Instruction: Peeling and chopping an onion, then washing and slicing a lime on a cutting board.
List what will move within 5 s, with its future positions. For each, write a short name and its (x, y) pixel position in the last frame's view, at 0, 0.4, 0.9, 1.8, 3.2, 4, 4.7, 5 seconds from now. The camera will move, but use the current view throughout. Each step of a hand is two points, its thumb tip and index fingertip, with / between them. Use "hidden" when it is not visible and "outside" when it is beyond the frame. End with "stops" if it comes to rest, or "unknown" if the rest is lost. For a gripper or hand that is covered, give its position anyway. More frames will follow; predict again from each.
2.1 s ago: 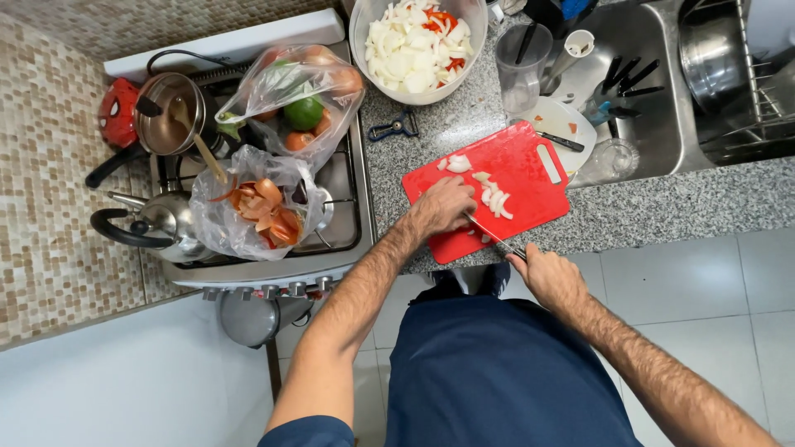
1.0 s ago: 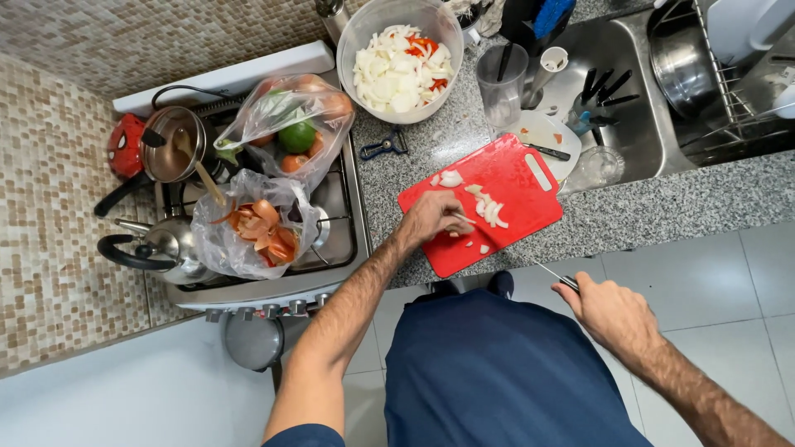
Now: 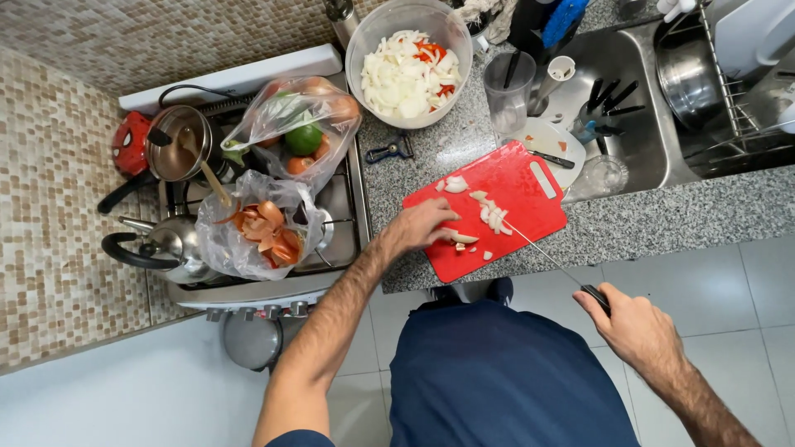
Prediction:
chef's knife with black handle: (556, 266) (559, 262) (559, 271) (531, 261) (532, 263) (507, 175) (548, 152) (531, 160)
onion wedge with root end: (462, 240) (462, 240) (462, 240) (473, 243) (470, 240) (479, 213) (529, 210) (528, 204)
onion layer piece: hidden hidden hidden hidden hidden (479, 197) (458, 180) (415, 91)
left hand: (449, 234)/(455, 219) (451, 211)/(449, 213) (444, 173)/(445, 162) (467, 244)/(467, 240) (463, 241)/(467, 236) (486, 203)/(478, 197) (458, 178)/(453, 165) (414, 93)/(415, 86)
right hand: (581, 298)/(601, 308) (584, 299)/(605, 311) (585, 300)/(602, 307) (559, 282)/(590, 279) (563, 282)/(593, 281) (491, 246)/(504, 231) (526, 221)/(539, 223) (525, 215)/(541, 216)

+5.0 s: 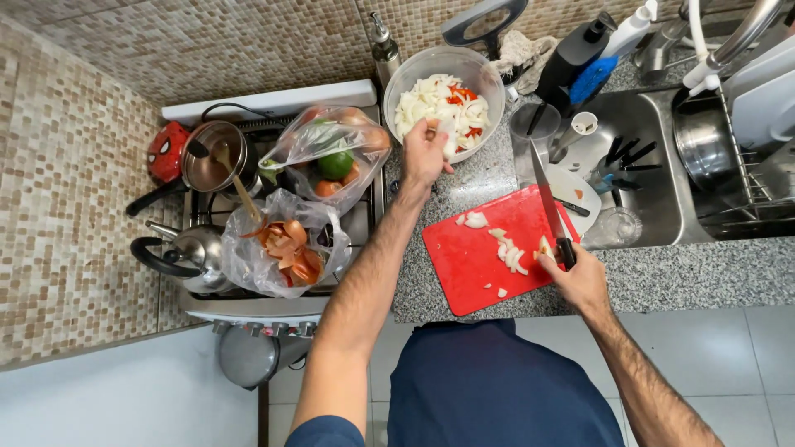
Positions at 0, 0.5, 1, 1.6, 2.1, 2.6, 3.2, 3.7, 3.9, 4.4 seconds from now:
chef's knife with black handle: (549, 206) (544, 197) (550, 200) (526, 225) (545, 226) (564, 194) (538, 217) (563, 218) (568, 201) (594, 203)
red cutting board: (499, 248) (499, 248) (499, 248) (499, 248) (520, 256) (499, 259) (499, 259) (507, 258) (507, 255) (515, 262)
onion wedge with root end: (544, 248) (543, 240) (546, 238) (549, 246) (560, 251) (553, 253) (405, 250) (287, 249) stops
left hand: (444, 133)/(445, 127) (422, 95)/(425, 83) (430, 103)/(447, 88) (478, 247)/(485, 232) (514, 297)/(510, 239) (521, 255)/(523, 247) (281, 246)/(257, 236) (505, 312)/(495, 276) (499, 302)/(490, 282) (503, 301)/(471, 262)
right hand: (540, 259)/(556, 261) (534, 249)/(554, 254) (541, 248)/(560, 251) (533, 266)/(542, 268) (561, 264)/(576, 251) (557, 263)/(567, 255) (550, 268)/(556, 260) (563, 254)/(583, 244) (568, 251)/(583, 242) (584, 255)/(587, 263)

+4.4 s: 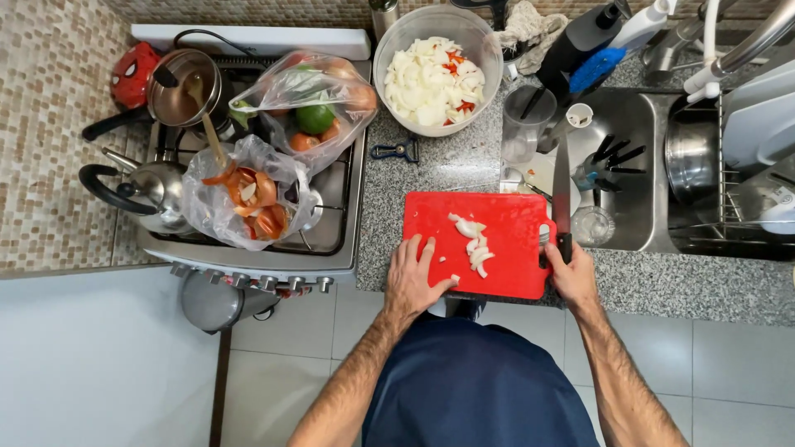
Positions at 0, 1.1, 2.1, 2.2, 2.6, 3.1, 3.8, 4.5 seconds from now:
chef's knife with black handle: (563, 196) (689, 179) (685, 93) (683, 96) (707, 94) (703, 116) (701, 140) (671, 246)
red cutting board: (477, 245) (516, 200) (513, 124) (515, 126) (522, 125) (528, 126) (532, 133) (563, 174)
pile of chopped onion: (475, 245) (493, 190) (446, 92) (440, 86) (418, 58) (418, 58) (418, 58) hidden
left hand: (457, 281)/(433, 239) (484, 158)/(493, 127) (445, 70)/(451, 70) (461, 77)/(465, 73) (451, 79)/(459, 76) (434, 87)/(442, 82) (433, 92)/(425, 67) (439, 100)/(443, 70)
right hand: (544, 246)/(545, 255) (610, 233)/(609, 232) (590, 152)/(594, 156) (587, 155)/(591, 159) (597, 158)/(606, 162) (616, 162)/(622, 163) (614, 178)/(626, 176) (648, 221)/(652, 222)

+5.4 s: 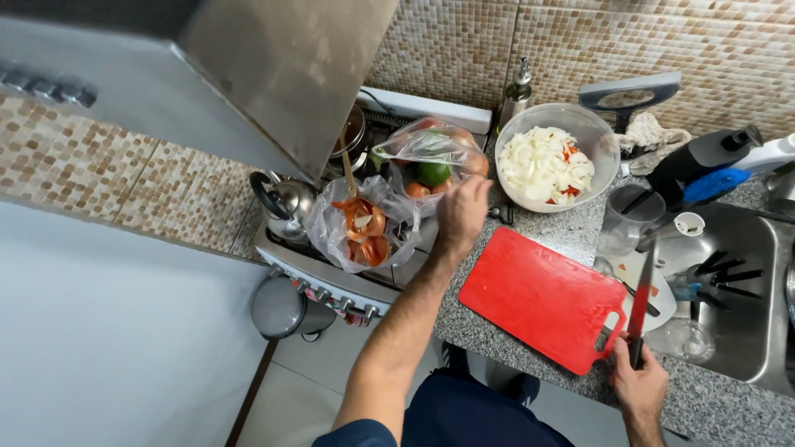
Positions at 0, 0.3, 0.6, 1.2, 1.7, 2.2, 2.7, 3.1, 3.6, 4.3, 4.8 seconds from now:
chef's knife with black handle: (642, 298) (634, 305) (630, 303) (547, 299) (540, 306) stops
red cutting board: (543, 298) (529, 284) stops
dark green lime: (432, 171) (429, 161) (442, 152) (427, 203) (541, 281) (727, 278) (781, 252) outside (789, 232) (779, 233) (793, 255)
left hand: (486, 181)/(484, 184) (445, 172)/(418, 144) (462, 161)/(441, 138) (434, 232)/(415, 182) (520, 277)/(534, 255) (717, 257)/(712, 251) (774, 230)/(764, 222) (790, 209)/(790, 212) (784, 212)/(779, 219) outside/(775, 233) outside
right hand: (618, 343)/(620, 339) (611, 351)/(617, 352) (603, 350)/(612, 350) (573, 346)/(589, 332) (665, 323)/(672, 320) outside outside outside/(780, 220) (779, 226)/(763, 229) outside/(776, 232) outside/(770, 232)

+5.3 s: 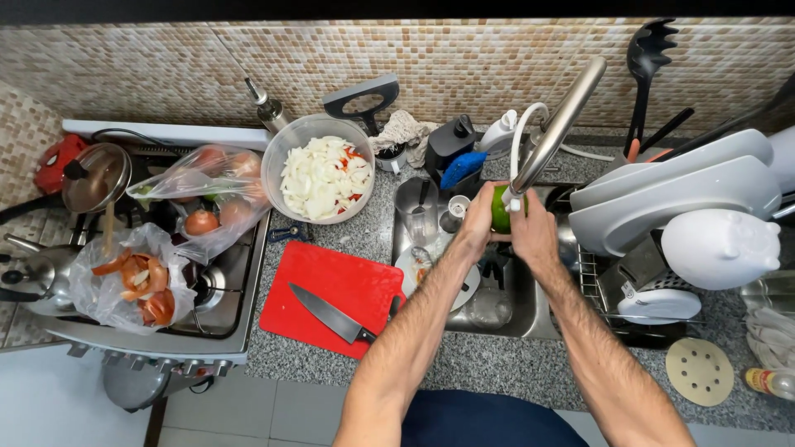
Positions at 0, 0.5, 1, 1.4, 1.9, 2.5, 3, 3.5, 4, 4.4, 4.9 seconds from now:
dark green lime: (503, 209) (495, 209) (445, 250) (375, 283) (362, 285) stops
green lime: (217, 201) (217, 201) (217, 201) (217, 201) (217, 201) (223, 196) (355, 223) (490, 223) (491, 207) (490, 195) (491, 195)
left hand: (495, 178)/(509, 178) (476, 183)/(481, 191) (463, 264)/(436, 232) (391, 299)/(371, 263) (198, 222)/(195, 198) (214, 201)/(215, 188) (341, 221)/(354, 201) (485, 201)/(493, 196) (476, 189)/(487, 200) (500, 181)/(499, 197) (488, 175)/(495, 190)
right hand: (516, 199)/(514, 192) (521, 197)/(509, 224) (493, 266)/(503, 258) (458, 284)/(469, 269) (441, 304)/(451, 288) (446, 347)/(458, 335) (407, 261)/(400, 248) (500, 196)/(498, 199) (498, 191)/(489, 186) (497, 183)/(496, 180) (492, 222)/(500, 198)

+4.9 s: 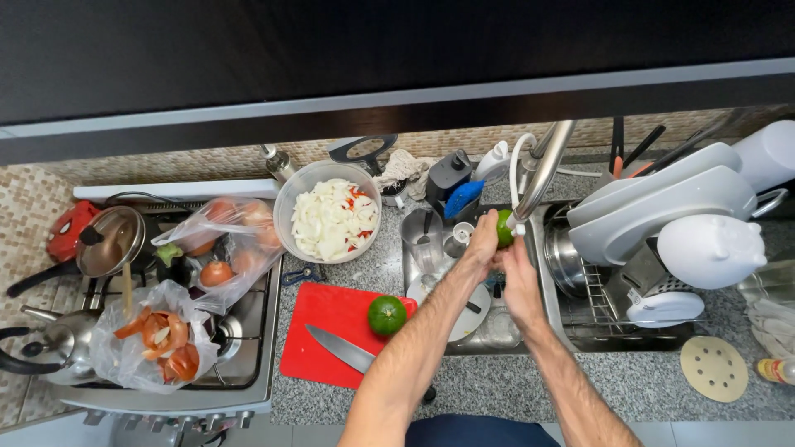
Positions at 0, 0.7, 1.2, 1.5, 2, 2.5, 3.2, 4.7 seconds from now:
chef's knife with black handle: (352, 355) (352, 355) (352, 355) (352, 355) (352, 355) (361, 377) (386, 357) (434, 338)
dark green lime: (386, 315) (386, 315) (386, 315) (386, 315) (383, 334) (321, 347) (312, 367) (316, 368)
green lime: (504, 227) (466, 261) (395, 274) (360, 296) (343, 300) stops
left hand: (499, 209)/(505, 221) (478, 277)/(465, 244) (400, 288)/(398, 258) (371, 292)/(371, 286) (354, 336)/(357, 305) (335, 365)/(311, 325) (338, 376)/(300, 349) (338, 381)/(305, 348)
right hand: (510, 254)/(514, 230) (532, 218)/(524, 218) (461, 330)/(473, 295) (390, 359)/(411, 321) (368, 353)/(397, 311) (378, 385)/(387, 373) (431, 395)/(424, 372) (457, 386)/(451, 357)

